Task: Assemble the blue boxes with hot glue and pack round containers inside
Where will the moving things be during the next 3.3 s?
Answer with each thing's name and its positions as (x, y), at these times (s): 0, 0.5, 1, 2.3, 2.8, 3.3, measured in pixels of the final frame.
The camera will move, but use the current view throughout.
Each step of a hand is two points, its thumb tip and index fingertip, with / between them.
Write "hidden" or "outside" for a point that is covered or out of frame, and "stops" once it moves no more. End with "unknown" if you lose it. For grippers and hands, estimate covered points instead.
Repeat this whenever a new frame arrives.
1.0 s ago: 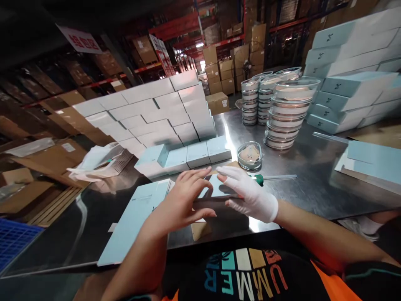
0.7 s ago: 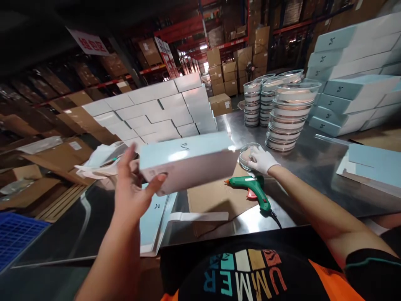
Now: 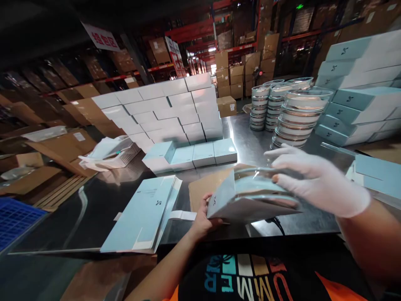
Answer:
light blue carton: (244, 201) (227, 202) (217, 201) (234, 195) (228, 193) (226, 197)
green hot glue gun: (261, 185) (261, 185) (261, 185) (251, 189) (266, 180) (260, 183)
round clear container: (263, 186) (225, 200) hidden hidden hidden hidden
left hand: (224, 218)/(212, 193) (220, 221)/(210, 200) (209, 214)/(201, 201) (229, 191)/(223, 182) (223, 191)/(216, 182) (213, 192)/(209, 182)
right hand: (271, 175)/(269, 174) (241, 215)/(239, 185) (239, 186)/(238, 170) (248, 198)/(253, 202) (252, 189)/(257, 192) (262, 174)/(263, 183)

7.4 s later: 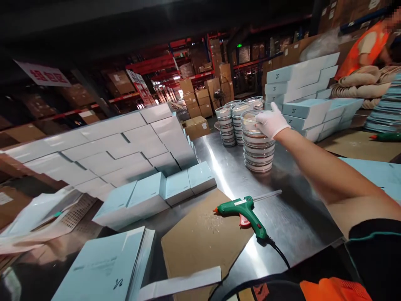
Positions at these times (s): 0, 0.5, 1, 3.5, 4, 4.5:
light blue carton: (103, 268) (158, 221) (207, 237) (193, 245) (198, 246) (205, 252)
green hot glue gun: (241, 210) (241, 210) (241, 210) hidden (242, 196) (243, 256)
stack of round clear containers: (258, 144) (258, 165) stops
round clear container: (256, 122) (261, 136) stops
right hand: (257, 124)/(258, 126) (229, 179)/(226, 160) (238, 288)/(204, 221) unknown

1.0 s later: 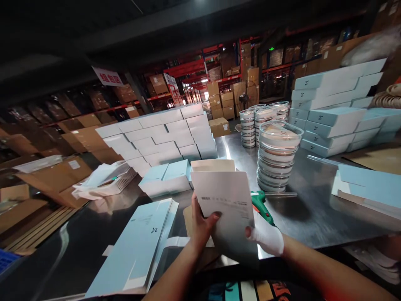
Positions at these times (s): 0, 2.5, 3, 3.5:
light blue carton: (224, 209) (214, 211) (217, 212) (222, 218)
green hot glue gun: (259, 201) hidden (257, 179) (253, 219)
left hand: (219, 216)/(206, 194) (206, 207)/(198, 197) (205, 205)/(198, 197) (204, 206)/(202, 197)

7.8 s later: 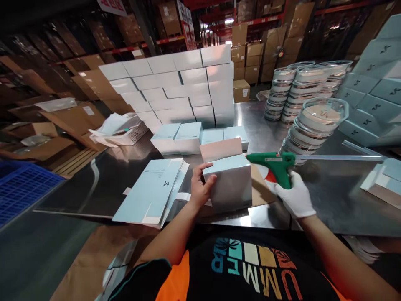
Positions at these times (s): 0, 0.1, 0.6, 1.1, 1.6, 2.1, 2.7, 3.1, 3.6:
light blue carton: (229, 178) (231, 178) (243, 184) (239, 180) (231, 181) (237, 186) (234, 187) (242, 190) (242, 190)
green hot glue gun: (274, 164) (296, 155) (283, 164) (271, 173) (266, 179) (261, 176) stops
left hand: (215, 174)/(210, 165) (219, 175)/(213, 165) (238, 182)/(230, 172) (231, 179)/(223, 169) (215, 177)/(213, 168) (225, 186)/(223, 174) (229, 200)/(234, 186) (231, 208)/(242, 195) (231, 199)/(229, 176)
right hand: (275, 182)/(278, 172) (281, 178)/(288, 166) unknown

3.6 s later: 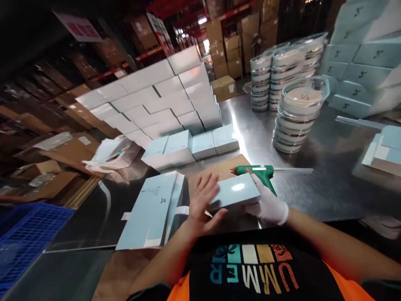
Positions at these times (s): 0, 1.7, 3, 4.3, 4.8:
light blue carton: (233, 194) (194, 140) stops
light blue carton: (148, 210) (151, 205) (226, 172) (223, 189) (232, 182)
green hot glue gun: (257, 173) (257, 173) hidden hidden (251, 182)
left hand: (222, 208)/(212, 185) (142, 202)/(128, 204) (222, 197)/(203, 167) (197, 183)/(196, 170) (225, 191)/(216, 176)
right hand: (242, 198)/(244, 170) (283, 194)/(278, 187) (240, 168)/(234, 156) unknown

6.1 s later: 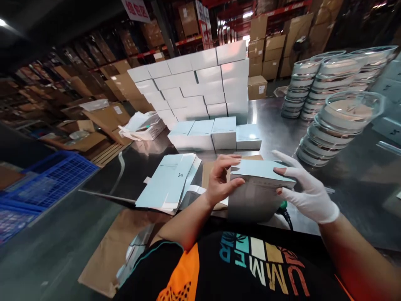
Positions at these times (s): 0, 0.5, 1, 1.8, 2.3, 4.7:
light blue carton: (258, 186) (258, 188) (251, 182) (245, 178) (251, 183) (250, 183)
round clear container: (351, 110) (351, 110) (353, 111) (284, 165) (302, 138) hidden
left hand: (244, 182)/(238, 166) (251, 193)/(259, 177) unknown
right hand: (272, 188)/(272, 172) (270, 190)/(267, 173) (334, 118)/(345, 113) (295, 159)/(291, 159) (364, 108)/(333, 117) unknown

